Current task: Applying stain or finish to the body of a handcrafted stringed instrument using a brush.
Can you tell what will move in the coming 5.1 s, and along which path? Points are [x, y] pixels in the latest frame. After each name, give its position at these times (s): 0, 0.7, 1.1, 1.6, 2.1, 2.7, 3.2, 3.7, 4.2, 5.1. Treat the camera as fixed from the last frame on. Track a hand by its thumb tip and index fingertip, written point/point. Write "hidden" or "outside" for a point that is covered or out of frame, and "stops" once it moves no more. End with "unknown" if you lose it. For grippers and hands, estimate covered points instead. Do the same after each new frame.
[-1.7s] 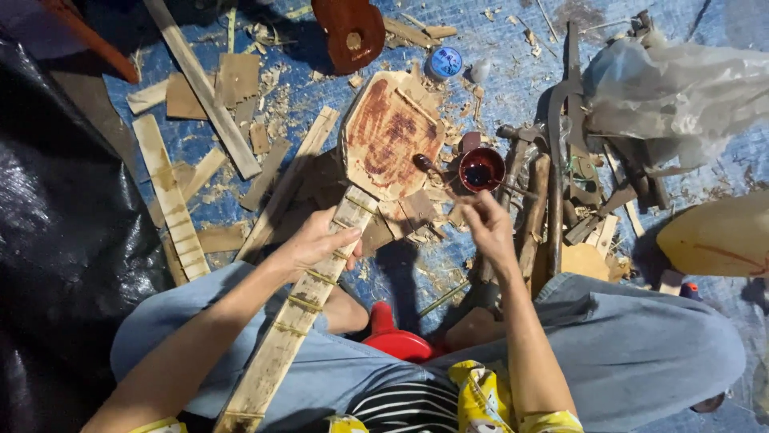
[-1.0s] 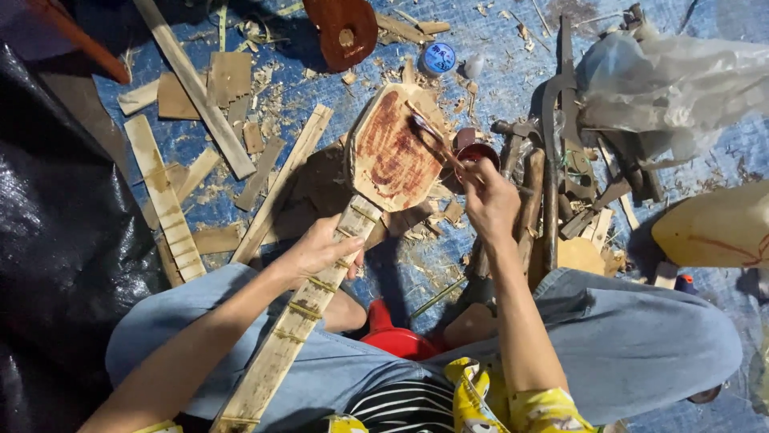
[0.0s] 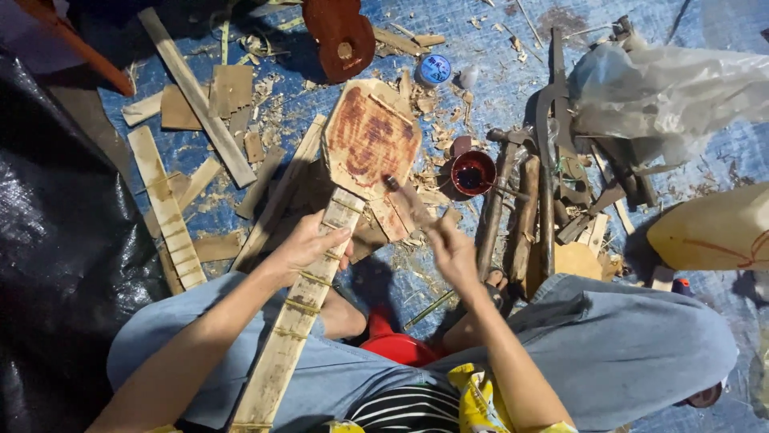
stained toothbrush: [413, 207] [425, 194] [427, 199] [411, 210] [414, 204] [431, 189] [489, 208] [475, 197] [475, 197] [479, 203]
left hand: [354, 228]/[350, 231] [356, 229]/[351, 230] [357, 231]/[351, 233] [357, 232]/[353, 234] [360, 233]/[355, 235] [359, 234]/[355, 236] [359, 236]/[354, 237] [361, 235]/[354, 236] stops
right hand: [433, 229]/[432, 228] [438, 221]/[438, 218] [456, 220]/[458, 223] [442, 225]/[442, 220] [432, 224]/[429, 221] [437, 215]/[437, 215] [488, 220]/[494, 224] [481, 210]/[483, 210] [479, 210]/[481, 208] [487, 216]/[483, 220]

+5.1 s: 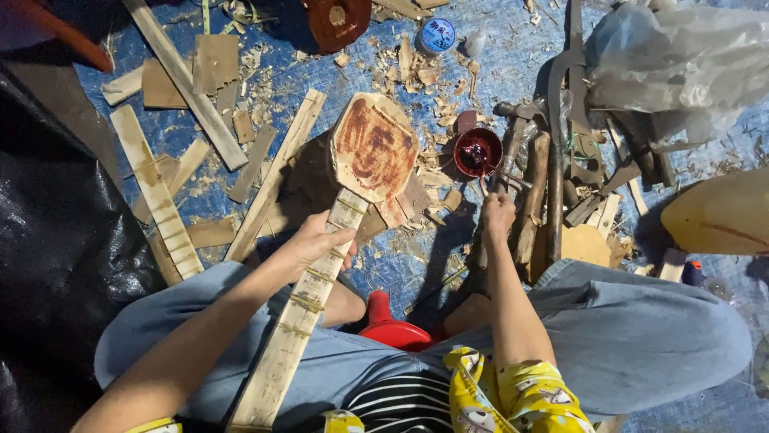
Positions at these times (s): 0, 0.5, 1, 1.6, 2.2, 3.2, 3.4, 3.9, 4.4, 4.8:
stained toothbrush: [483, 182] [475, 180] [480, 174] [399, 181] [426, 185] [447, 162] [416, 177] [423, 186] [397, 181] [398, 171]
right hand: [492, 196]/[488, 200] [484, 192]/[487, 191] [482, 187]/[483, 188] [436, 191]/[431, 187] [456, 195]/[452, 191] [462, 181]/[460, 180] [440, 194]/[437, 190] [444, 197]/[443, 195] [428, 195]/[429, 194] [425, 189]/[427, 186]

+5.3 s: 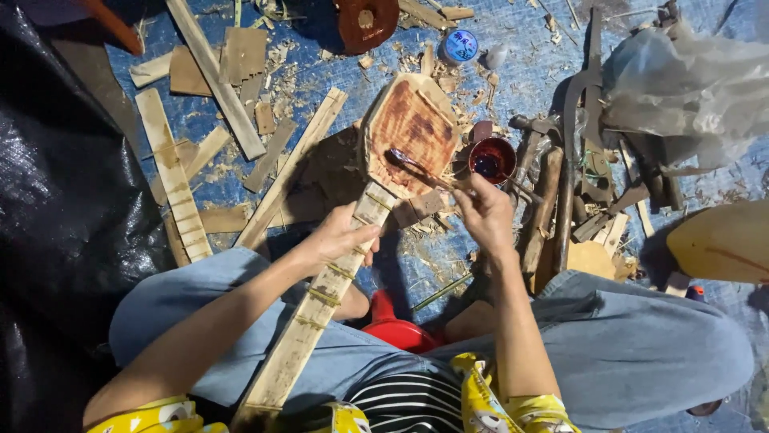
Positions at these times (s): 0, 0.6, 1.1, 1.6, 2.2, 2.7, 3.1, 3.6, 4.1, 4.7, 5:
handmade wooden stringed instrument: [373, 207] [368, 198] [379, 210] [369, 202] [372, 204] [376, 205] [370, 196] [363, 190] [356, 189] [361, 200] [369, 204]
stained toothbrush: [430, 176] [420, 177] [416, 172] [427, 186] [421, 179] [417, 175] [410, 178] [420, 183] [449, 178] [481, 177] [540, 191]
left hand: [382, 227]/[378, 226] [378, 219]/[374, 218] [385, 229]/[382, 226] [380, 222]/[376, 218] [381, 226]/[378, 223] [384, 225]/[380, 223] [383, 213]/[380, 213] [375, 206]/[372, 206] [371, 207]/[366, 209] [374, 218]/[368, 223] [381, 223]/[375, 228]
right hand: [453, 194]/[453, 190] [448, 193]/[449, 191] [441, 195]/[443, 195] [454, 199]/[455, 199] [448, 200]/[447, 200] [443, 203]/[445, 201] [436, 203]/[439, 198] [447, 201]/[446, 200] [470, 196]/[467, 194] [487, 190]/[484, 192] [522, 200]/[525, 210]

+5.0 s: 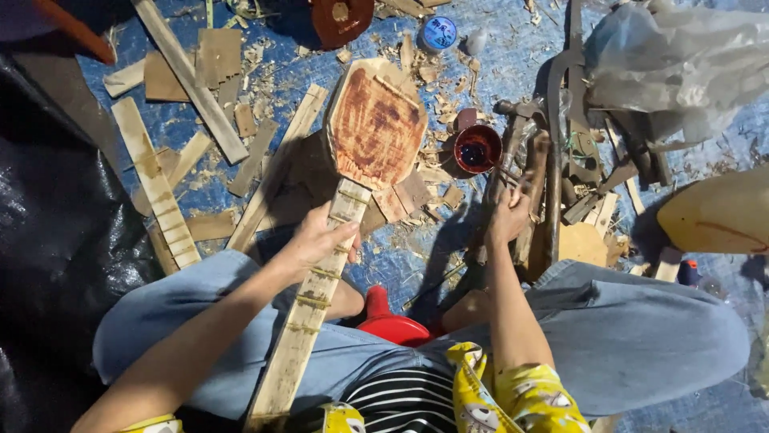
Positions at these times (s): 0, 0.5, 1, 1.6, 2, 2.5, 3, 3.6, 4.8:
stained toothbrush: [525, 176] [546, 178] [522, 177] [494, 167] [486, 165] [492, 168] [486, 167] [493, 179] [447, 156]
right hand: [507, 186]/[511, 195] [521, 176]/[523, 183] [512, 191]/[520, 187] [500, 184]/[505, 179] [495, 183]/[497, 177] [500, 183]/[503, 182] [493, 183]/[497, 181] [499, 189]/[503, 189] [465, 174]/[466, 178]

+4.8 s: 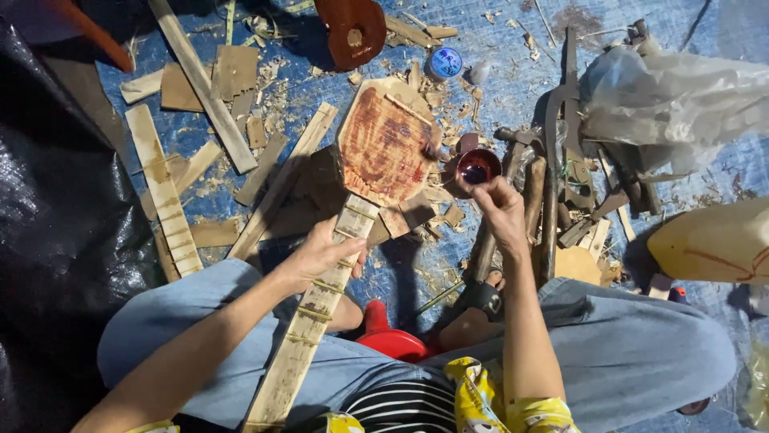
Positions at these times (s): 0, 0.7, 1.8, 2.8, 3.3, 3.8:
handmade wooden stringed instrument: [356, 219] [359, 234] [366, 241] [366, 236] [353, 226] [348, 223]
stained toothbrush: [454, 173] [482, 140] [493, 124] [431, 146] [442, 166] [450, 169]
left hand: [369, 239]/[363, 239] [370, 256]/[364, 256] [374, 264]/[370, 262] [375, 257]/[371, 256] [366, 250]/[360, 249] [359, 246]/[358, 239]
right hand: [471, 191]/[471, 195] [496, 164]/[497, 166] [503, 155]/[502, 157] [460, 168]/[461, 166] [469, 184]/[470, 188] [473, 188]/[476, 196]

